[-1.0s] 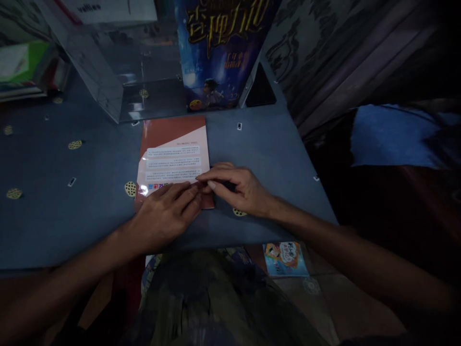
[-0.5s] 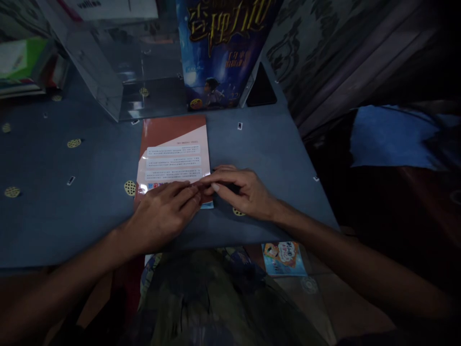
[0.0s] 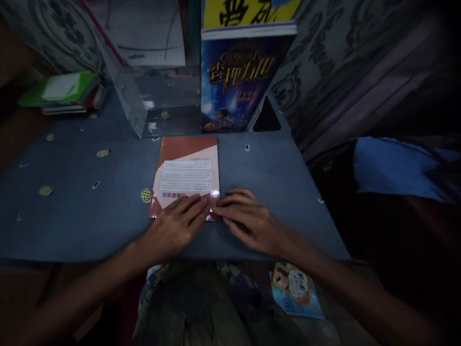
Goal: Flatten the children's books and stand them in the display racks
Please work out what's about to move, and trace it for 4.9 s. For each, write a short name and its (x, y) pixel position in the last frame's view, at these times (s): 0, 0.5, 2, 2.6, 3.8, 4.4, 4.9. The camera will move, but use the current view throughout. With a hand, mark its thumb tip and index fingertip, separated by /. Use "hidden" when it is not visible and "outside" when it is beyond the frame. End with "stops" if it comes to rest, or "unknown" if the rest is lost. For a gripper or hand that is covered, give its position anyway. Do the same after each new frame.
orange-brown bordered children's puzzle book: (187, 177) (186, 177) (185, 175) (187, 185) (171, 190) (159, 177) (159, 177)
left hand: (200, 220)/(212, 208) (168, 228)/(176, 207) (163, 147)/(158, 140) (170, 154)/(175, 152) (171, 155)/(176, 151) (201, 181)/(196, 180) (199, 179)/(195, 182)
right hand: (225, 216)/(208, 213) (220, 221)/(207, 215) (207, 148)/(218, 155) (192, 167)/(185, 160) (215, 156)/(210, 155) (216, 161)/(203, 156) (216, 157)/(205, 157)

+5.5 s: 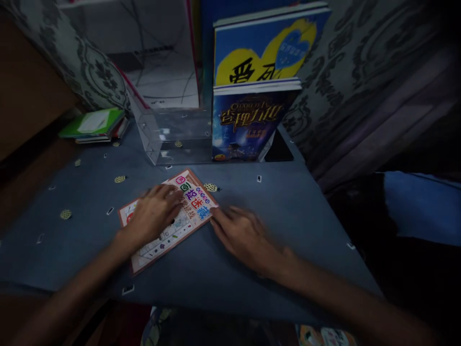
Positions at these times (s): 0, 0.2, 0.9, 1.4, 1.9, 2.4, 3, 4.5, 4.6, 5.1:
orange-brown bordered children's puzzle book: (169, 217) (168, 220) (190, 205) stops
left hand: (181, 203)/(183, 196) (163, 203)/(166, 193) (175, 196)/(173, 192) (175, 192)/(173, 187) (207, 245)/(207, 227) (208, 243)/(210, 235) (208, 243)/(210, 235) (216, 190)/(220, 178) (215, 196)/(221, 183) (181, 178)/(184, 167)
right hand: (214, 218)/(213, 219) (207, 220)/(204, 212) (206, 181)/(204, 168) (207, 179)/(207, 169) (208, 182)/(207, 171) (218, 220)/(207, 219) (216, 233)/(208, 221) (213, 251)/(206, 219) (213, 251)/(206, 220) (213, 249)/(207, 223)

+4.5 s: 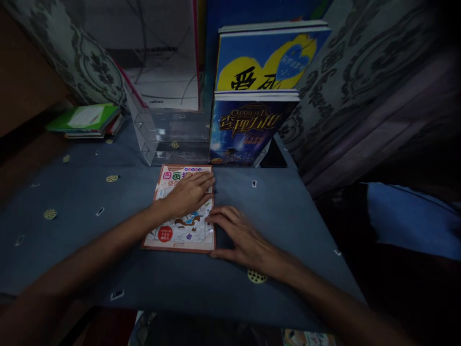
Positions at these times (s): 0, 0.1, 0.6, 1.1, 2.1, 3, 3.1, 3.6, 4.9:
orange-brown bordered children's puzzle book: (182, 207) (182, 207) (182, 207) (182, 207) (180, 207) (184, 215) (182, 218) (170, 188) outside
left hand: (211, 194)/(216, 181) (210, 200)/(216, 187) (176, 180)/(179, 169) (157, 228)/(163, 197) (156, 239)/(159, 203) (156, 203)/(160, 200) (151, 205)/(158, 201) (132, 185)/(139, 195) (55, 8)/outside
right hand: (206, 256)/(200, 223) (206, 256)/(201, 225) (206, 254)/(202, 227) (206, 254)/(201, 227) (213, 272)/(201, 252) (211, 216)/(209, 192) (208, 206)/(209, 186) (209, 201)/(201, 190) outside

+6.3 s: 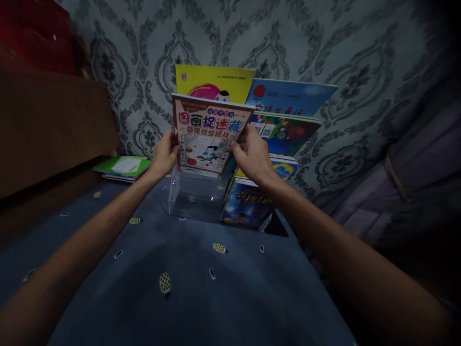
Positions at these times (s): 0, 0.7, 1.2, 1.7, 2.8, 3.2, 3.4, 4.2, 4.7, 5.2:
orange-brown bordered children's puzzle book: (208, 138) (204, 147) stops
left hand: (178, 148)/(179, 142) (178, 146)/(176, 138) (179, 134)/(178, 136) (179, 130)/(177, 135) (182, 131)/(180, 132) (183, 132)/(179, 133) (182, 131)/(179, 133) (183, 140)/(180, 138) (160, 164)/(158, 158) (141, 178)/(139, 171)
right hand: (229, 140)/(230, 130) (228, 149)/(223, 144) (224, 148)/(220, 138) (226, 148)/(220, 143) (221, 142)/(221, 147) (221, 146)/(222, 151) (221, 145)/(222, 151) (218, 156)/(218, 161) (218, 164)/(218, 168) (195, 242)/(187, 244)

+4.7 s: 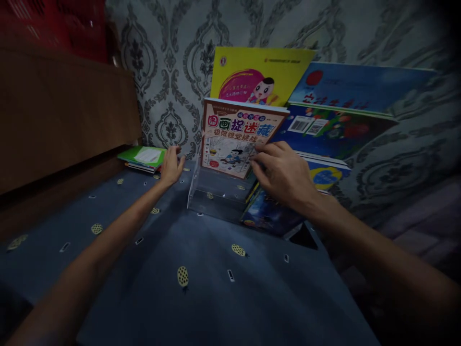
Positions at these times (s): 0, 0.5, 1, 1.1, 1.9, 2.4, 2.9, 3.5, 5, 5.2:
green children's puzzle book: (144, 155) (146, 154) (148, 157) (149, 161) (146, 201) (165, 243) (208, 277) (210, 278) (212, 275) (217, 271)
left hand: (183, 157)/(180, 150) (161, 169)/(159, 162) (156, 173)/(156, 171) (154, 180)/(155, 177) (143, 228)/(150, 219) (182, 293)/(186, 276) outside/(238, 316) (189, 240)/(195, 230) (201, 312)/(214, 301) (209, 301)/(216, 298)
right hand: (252, 162)/(249, 166) (217, 241)/(208, 242) (213, 254)/(203, 253) (212, 254)/(202, 253) (212, 255)/(202, 252) (217, 249)/(209, 240) (223, 267)/(214, 253) (197, 273)/(190, 255) (254, 279)/(242, 269) (258, 279)/(244, 274)

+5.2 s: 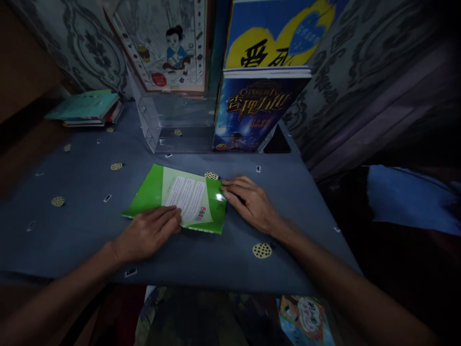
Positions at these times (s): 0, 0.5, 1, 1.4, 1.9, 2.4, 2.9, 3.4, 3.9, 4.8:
green children's puzzle book: (180, 199) (190, 191) (204, 198) (204, 204) stops
left hand: (177, 224)/(184, 220) (153, 173)/(144, 198) (177, 168)/(173, 179) (173, 174)/(173, 178) (178, 175)/(180, 173) (179, 175)/(182, 171) (206, 180)/(215, 176) (221, 242)/(243, 245) (225, 250)/(243, 246) (179, 245)/(186, 227)
right hand: (225, 192)/(215, 193) (240, 195)/(224, 181) (231, 202)/(228, 209) (226, 192)/(244, 205) (184, 179)/(179, 163) (226, 168)/(215, 158) (230, 162)/(219, 154) (229, 165)/(217, 157) (224, 171)/(213, 161) (224, 172)/(215, 165)

